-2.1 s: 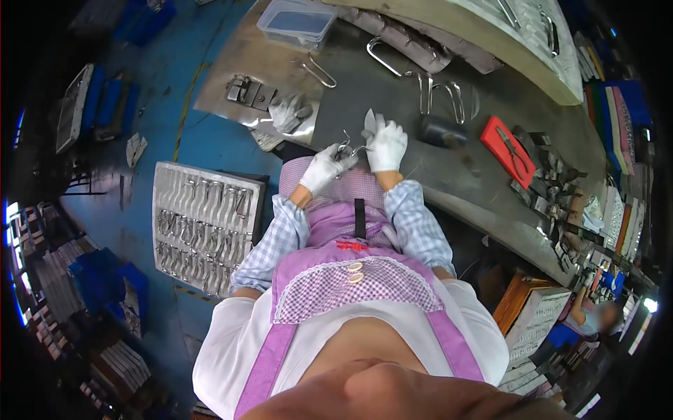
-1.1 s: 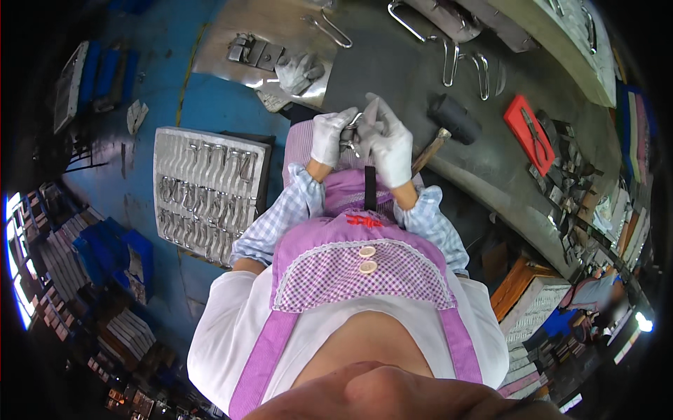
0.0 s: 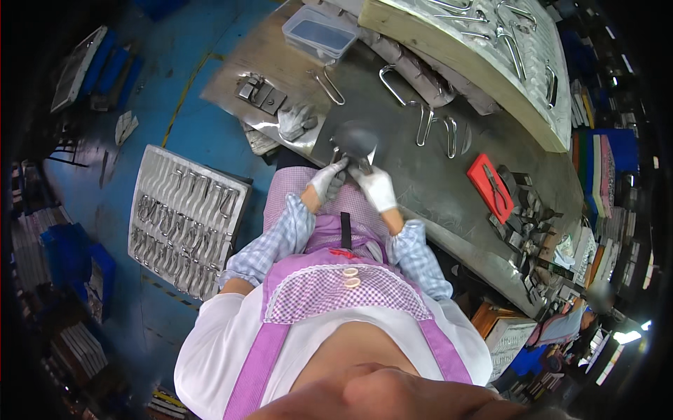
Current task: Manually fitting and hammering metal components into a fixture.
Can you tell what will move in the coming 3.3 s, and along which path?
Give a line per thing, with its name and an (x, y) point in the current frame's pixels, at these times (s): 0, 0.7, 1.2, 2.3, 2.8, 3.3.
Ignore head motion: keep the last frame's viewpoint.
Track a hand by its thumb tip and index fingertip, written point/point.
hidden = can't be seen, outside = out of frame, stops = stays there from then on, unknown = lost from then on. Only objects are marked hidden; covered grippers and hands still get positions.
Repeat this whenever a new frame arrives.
black rubber mallet with wooden handle: (355, 144) (430, 173) stops
half-moon flat metal gauge: (371, 154) (378, 157) (341, 178) (367, 154) stops
chrome double hook: (336, 153) (336, 176) (323, 193) (221, 194) (172, 183) hidden
left hand: (344, 158)/(336, 177) (341, 184)/(336, 170) (320, 172)/(328, 176) (231, 189)/(230, 189) (175, 179)/(172, 184) (165, 185)/(166, 184)
right hand: (356, 171)/(363, 170) (368, 163)/(387, 150) (338, 187)/(346, 162) (387, 165)/(392, 151) (388, 166)/(391, 154) (382, 164)/(387, 147)

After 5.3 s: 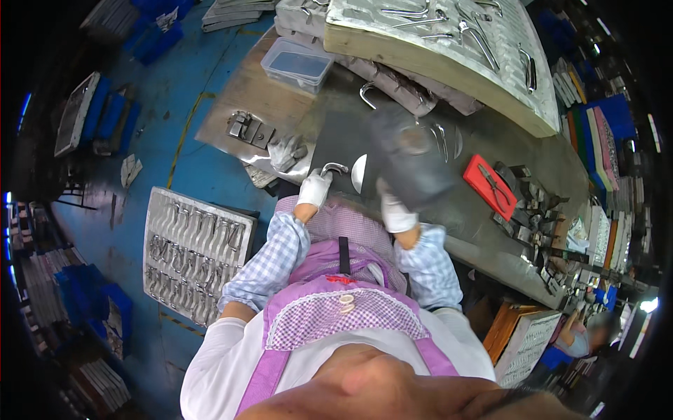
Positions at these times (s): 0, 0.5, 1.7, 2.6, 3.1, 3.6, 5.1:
black rubber mallet with wooden handle: (410, 160) (433, 187) (433, 187) (434, 190) (432, 123) (411, 189) (437, 188)
half-moon flat metal gauge: (359, 173) (359, 173) (339, 201) (370, 183) (370, 183) (370, 183) (372, 167)
chrome double hook: (333, 168) (337, 191) (326, 215) (328, 181) (332, 177) (340, 174) (334, 209)
left hand: (326, 178)/(323, 173) (335, 194)/(334, 192) (322, 201)/(329, 195) (330, 162)/(344, 179) (337, 180)/(332, 199) (339, 185)/(332, 198) (330, 189)/(340, 198)
right hand: (380, 188)/(385, 177) (375, 180)/(384, 165) (336, 212)/(339, 186) (433, 209)/(450, 202) (400, 157)/(396, 154) (403, 202)/(405, 209) (374, 185)/(380, 167)

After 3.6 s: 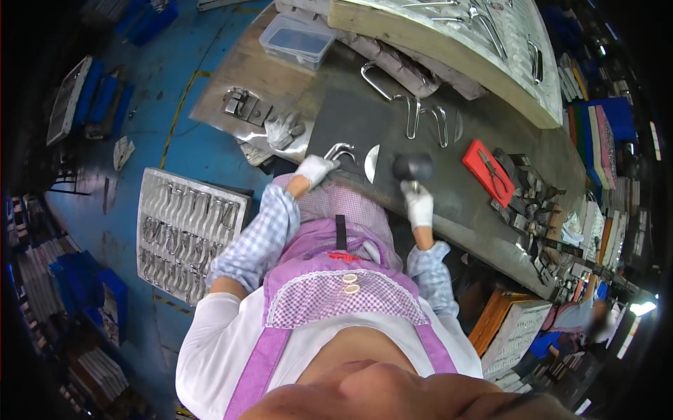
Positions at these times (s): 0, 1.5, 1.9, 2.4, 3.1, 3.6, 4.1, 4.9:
black rubber mallet with wooden handle: (413, 171) (440, 171) stops
half-moon flat metal gauge: (371, 164) (374, 145) (375, 151) (339, 189) (333, 188) hidden hidden hidden
chrome double hook: (341, 152) (334, 187) (328, 187) (325, 197) (324, 199) (228, 217) (146, 190) hidden
left hand: (339, 163)/(331, 177) (330, 168)/(340, 177) (324, 171)/(334, 174) (325, 178)/(335, 179) (323, 179)/(328, 188) (218, 202)/(226, 203) (150, 184)/(148, 189) (181, 183)/(181, 180)
right hand: (404, 183)/(405, 191) (375, 165)/(382, 146) (379, 158)/(381, 139) (341, 189)/(348, 167) (334, 197)/(333, 170) (355, 144)/(359, 126) (353, 142)/(357, 126) (365, 147)/(371, 130)

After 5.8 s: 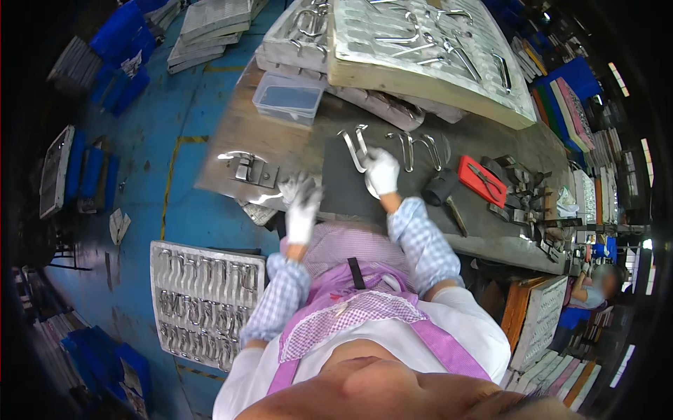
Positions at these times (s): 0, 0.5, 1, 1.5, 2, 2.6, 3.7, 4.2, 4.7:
black rubber mallet with wooden handle: (443, 193) (444, 191) (383, 197) (454, 197) (454, 197) (454, 197) (401, 181) (437, 195) (437, 195)
half-moon flat metal gauge: (371, 187) (371, 187) (369, 182) (367, 177) (363, 220) (365, 223) (380, 204) (380, 204) (370, 221)
chrome double hook: (355, 148) (328, 199) (342, 189) (358, 209) (353, 235) (357, 235) (352, 199) (363, 213) (353, 233)
left hand: (314, 191)/(317, 186) (336, 202)/(319, 197) (341, 197)/(338, 200) (355, 213)/(354, 215) (349, 221)/(353, 217) (351, 219)/(355, 225) (355, 203)/(355, 224) (364, 218)/(356, 215) (346, 217)/(355, 220)
right hand: (359, 156)/(362, 154) (441, 204)/(456, 193) (390, 209)/(392, 196) (373, 186)/(384, 171) (367, 225)/(366, 201) (364, 230)/(360, 209) (393, 194)/(399, 196) (409, 203)/(416, 192) (368, 224)/(369, 207)

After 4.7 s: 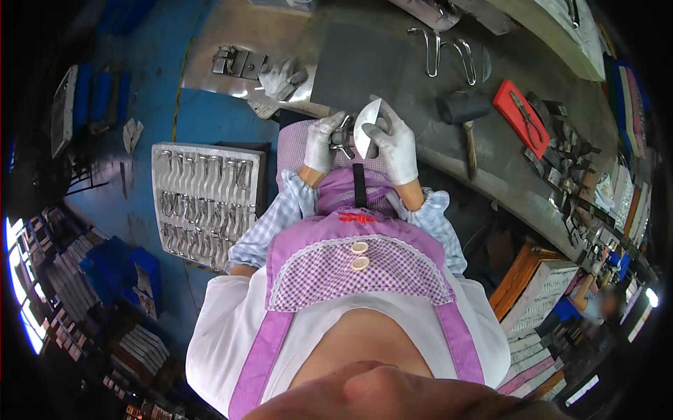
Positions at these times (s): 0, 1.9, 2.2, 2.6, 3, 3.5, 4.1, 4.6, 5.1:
half-moon flat metal gauge: (365, 126) (359, 83) stops
chrome double hook: hidden hidden hidden hidden hidden hidden hidden (157, 209) (283, 122)
left hand: (338, 117)/(351, 123) (164, 185)/(163, 189) (178, 190)/(172, 204) (175, 196)/(168, 201) (176, 194)/(176, 200) (178, 193)/(176, 202) (164, 205)/(163, 213) (158, 203)/(159, 210) (271, 126)/(274, 121)
right hand: (363, 129)/(369, 108) (335, 69)/(329, 49) (326, 68)/(320, 50) (324, 72)/(319, 53) (328, 74)/(324, 53) (309, 73)/(312, 52) (308, 77)/(305, 55) (320, 78)/(313, 55) (297, 98)/(290, 84)

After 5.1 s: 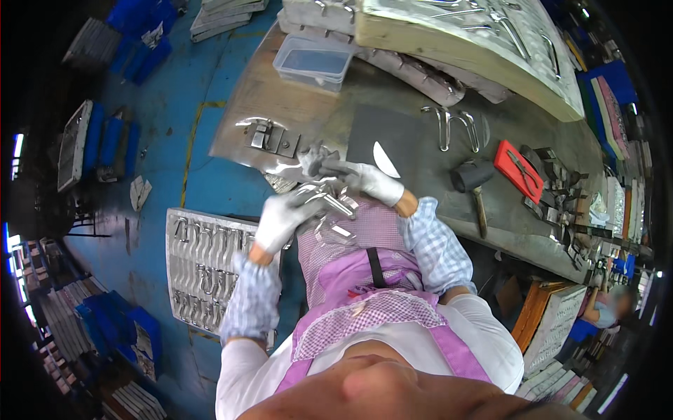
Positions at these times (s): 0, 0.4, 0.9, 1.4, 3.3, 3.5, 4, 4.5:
half-moon flat metal gauge: (385, 160) (385, 160) (385, 160) (381, 158) (396, 182) (396, 182) (390, 203) (391, 197)
chrome double hook: (328, 205) (383, 118) (410, 139) (360, 195) (369, 179) (375, 186) (374, 216) (380, 209)
chrome double hook: (324, 195) (366, 103) (336, 99) stops
chrome double hook: (336, 203) (378, 129) (380, 118) stops
chrome double hook: (334, 228) (410, 108) (425, 114) stops
left hand: (318, 208)/(319, 203) (380, 93)/(373, 94) (385, 151)/(380, 142) (349, 179)/(357, 191) (364, 187)/(361, 184) (388, 196)/(377, 193) (369, 199)/(380, 201) (376, 196)/(379, 196)
right hand: (343, 183)/(327, 167) (394, 117)/(392, 114) (408, 145)/(422, 136) (379, 166)/(386, 151) (459, 199)/(463, 186) (426, 183)/(437, 168) (391, 212)/(394, 183) (390, 207)/(391, 181)

